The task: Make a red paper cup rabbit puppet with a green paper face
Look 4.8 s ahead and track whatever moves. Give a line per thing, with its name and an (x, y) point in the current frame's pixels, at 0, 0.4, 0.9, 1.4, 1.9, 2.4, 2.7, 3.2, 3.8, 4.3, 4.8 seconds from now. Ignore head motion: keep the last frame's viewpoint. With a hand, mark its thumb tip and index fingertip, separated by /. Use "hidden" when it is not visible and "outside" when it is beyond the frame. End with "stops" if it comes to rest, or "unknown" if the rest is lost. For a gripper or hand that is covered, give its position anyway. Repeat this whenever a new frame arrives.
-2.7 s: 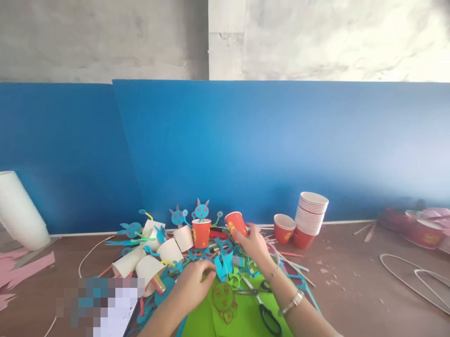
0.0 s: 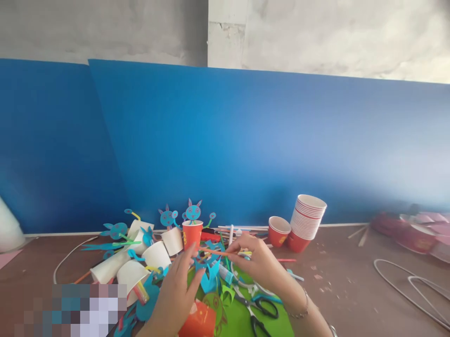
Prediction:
orange straw: (214, 252) (209, 263) (207, 275) (206, 278) (204, 281) (203, 263) (200, 261) (188, 254) (199, 280) (207, 282) (210, 285)
yellow straw: hidden hidden hidden hidden hidden hidden (240, 253) (241, 247) (219, 270) (214, 275) (212, 278)
left hand: (199, 270)/(197, 246) (201, 270)/(206, 260) (205, 280)/(213, 271) (193, 282)/(202, 286) (190, 287)/(201, 289) (202, 271)/(203, 281) (202, 265)/(205, 271) (197, 257)/(195, 263) (207, 277)/(212, 266) (208, 281)/(215, 273) (205, 282)/(213, 282)
right hand: (231, 253)/(226, 255) (224, 258)/(220, 261) (220, 271)/(214, 273) (212, 280)/(209, 281) (209, 284)/(205, 285) (245, 248)/(237, 250) (252, 253)/(245, 252) (254, 247)/(248, 246) (235, 265)/(232, 270) (221, 272)/(219, 287) (218, 278)/(213, 289)

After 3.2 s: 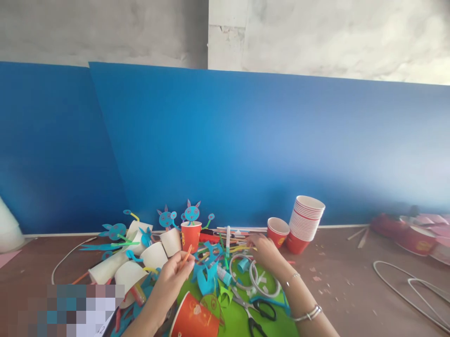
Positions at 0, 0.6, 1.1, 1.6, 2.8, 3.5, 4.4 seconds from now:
orange straw: (187, 255) (198, 280) (206, 283) (209, 286) (209, 290) (208, 285) (208, 290)
yellow straw: (240, 248) (218, 270) (213, 275) (210, 279) (211, 281) (212, 276) (210, 281)
left hand: (195, 258)/(194, 263) (206, 278)/(211, 267) (207, 282)/(214, 274) (203, 282)/(211, 283) (206, 286)/(212, 277) (205, 283)/(211, 275) (199, 282)/(209, 277)
right hand: (254, 248)/(247, 247) (234, 266)/(230, 271) (220, 273)/(218, 288) (216, 278)/(212, 289) (215, 277)/(213, 286) (221, 274)/(218, 282) (217, 277)/(214, 287)

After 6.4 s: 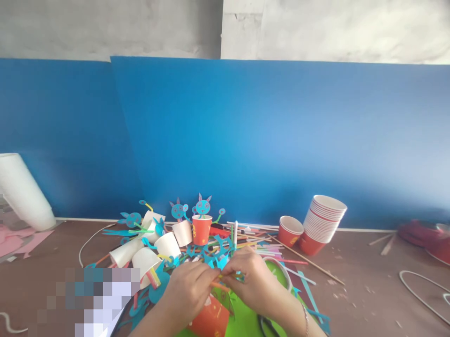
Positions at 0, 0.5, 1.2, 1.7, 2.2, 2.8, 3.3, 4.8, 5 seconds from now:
orange straw: (219, 286) (220, 276) (219, 277) (220, 277) (208, 259) (189, 253) (195, 252) hidden hidden
yellow straw: (220, 276) (223, 268) (220, 271) (218, 271) (218, 258) (210, 260) (214, 256) (212, 265) (209, 262)
left hand: (211, 277)/(221, 275) (214, 272)/(222, 265) (214, 272)/(220, 269) (212, 271)/(219, 271) (210, 264)/(213, 251) (209, 246)/(203, 260) (200, 240)/(208, 248) (214, 255)/(221, 251) (214, 257)/(218, 254)
right hand: (224, 275)/(223, 284) (231, 268)/(229, 274) (227, 265)/(226, 276) (224, 269)/(224, 279) (226, 261)/(223, 264) (217, 271)/(211, 261) (211, 264)/(211, 276) (207, 274)/(215, 288) (207, 265)/(213, 288)

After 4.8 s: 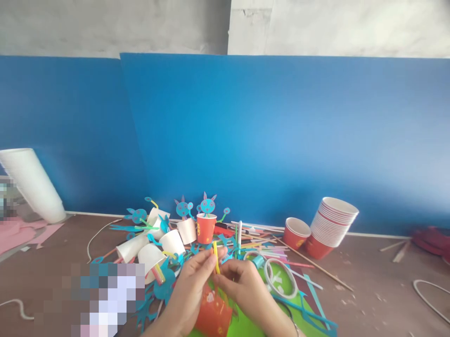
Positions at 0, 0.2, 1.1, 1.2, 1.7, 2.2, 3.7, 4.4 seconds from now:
yellow straw: (217, 264) (214, 261) (212, 275) (213, 275) (211, 271) (211, 270) (209, 267) (211, 282)
pale pink straw: hidden hidden (251, 230) (250, 228) (251, 231) (222, 263) (246, 232) (214, 289)
left hand: (219, 254)/(225, 251) (219, 256)/(223, 254) (212, 254)/(213, 249) (213, 253)/(213, 249) (212, 249)/(212, 247) (212, 249)/(211, 249) (206, 247)/(208, 243) (214, 252)/(213, 256)
right hand: (211, 273)/(219, 287) (211, 264)/(218, 288) (255, 232)/(256, 227) (254, 233)/(255, 227) (256, 240)/(253, 242) (223, 265)/(223, 265) (248, 231)/(247, 233) (219, 278)/(221, 280)

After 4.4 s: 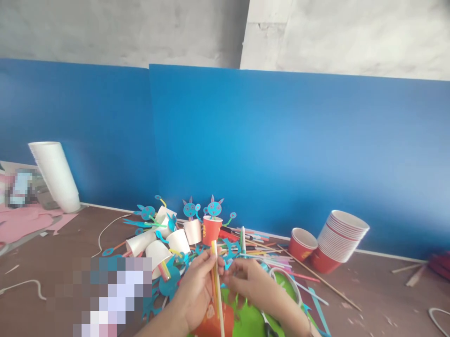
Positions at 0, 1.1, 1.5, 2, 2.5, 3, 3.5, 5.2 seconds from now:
orange straw: (213, 286) (221, 302) (222, 306) (221, 301) (218, 302) (218, 305) (218, 303) (201, 267)
yellow straw: (217, 284) (228, 303) (231, 307) (223, 305) (221, 304) (223, 305) (220, 302) (203, 267)
pale pink straw: (219, 290) (224, 306) (226, 308) (222, 305) (220, 304) (220, 305) (219, 303) (199, 287)
left hand: (221, 254)/(219, 258) (236, 270)/(237, 271) (234, 270)/(233, 275) (236, 268)/(233, 276) (238, 269)/(235, 279) (239, 273)/(238, 282) (238, 272)/(237, 282) (216, 248)/(217, 254)
right hand: (224, 280)/(226, 283) (225, 256)/(226, 269) (222, 259)/(216, 258) (229, 260)/(219, 256) (225, 261)/(221, 271) (225, 264)/(226, 272) (228, 254)/(226, 263) (259, 269)/(257, 284)

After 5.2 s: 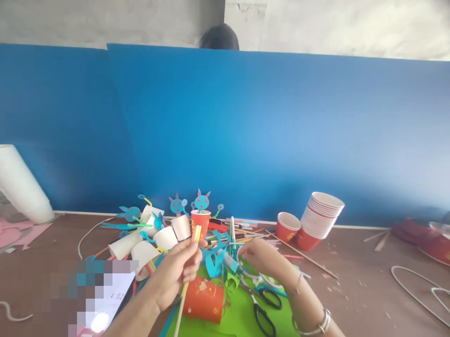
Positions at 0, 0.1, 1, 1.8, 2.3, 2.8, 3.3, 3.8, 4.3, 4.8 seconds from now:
orange straw: (188, 262) (181, 261) (177, 227) (201, 233) (196, 233) (196, 234) (199, 240) stops
yellow straw: (190, 262) (183, 260) (181, 227) (205, 233) (200, 233) (200, 235) (202, 240) stops
pale pink straw: (186, 283) (177, 281) (156, 281) (187, 268) (186, 273) (192, 272) (205, 232) stops
left hand: (202, 242)/(204, 247) (197, 238)/(199, 245) (187, 230)/(190, 236) (219, 238)/(217, 228) (214, 235)/(213, 235) (215, 236)/(215, 235) (218, 246)/(219, 241) (220, 247)/(221, 244) stops
right hand: (248, 255)/(247, 269) (235, 256)/(227, 265) (167, 299)/(162, 289) (223, 238)/(217, 245) (221, 236)/(214, 245) (225, 237)/(223, 253) (225, 245)/(222, 257) (228, 249)/(224, 256) (224, 247)/(222, 258) (226, 243)/(220, 256)

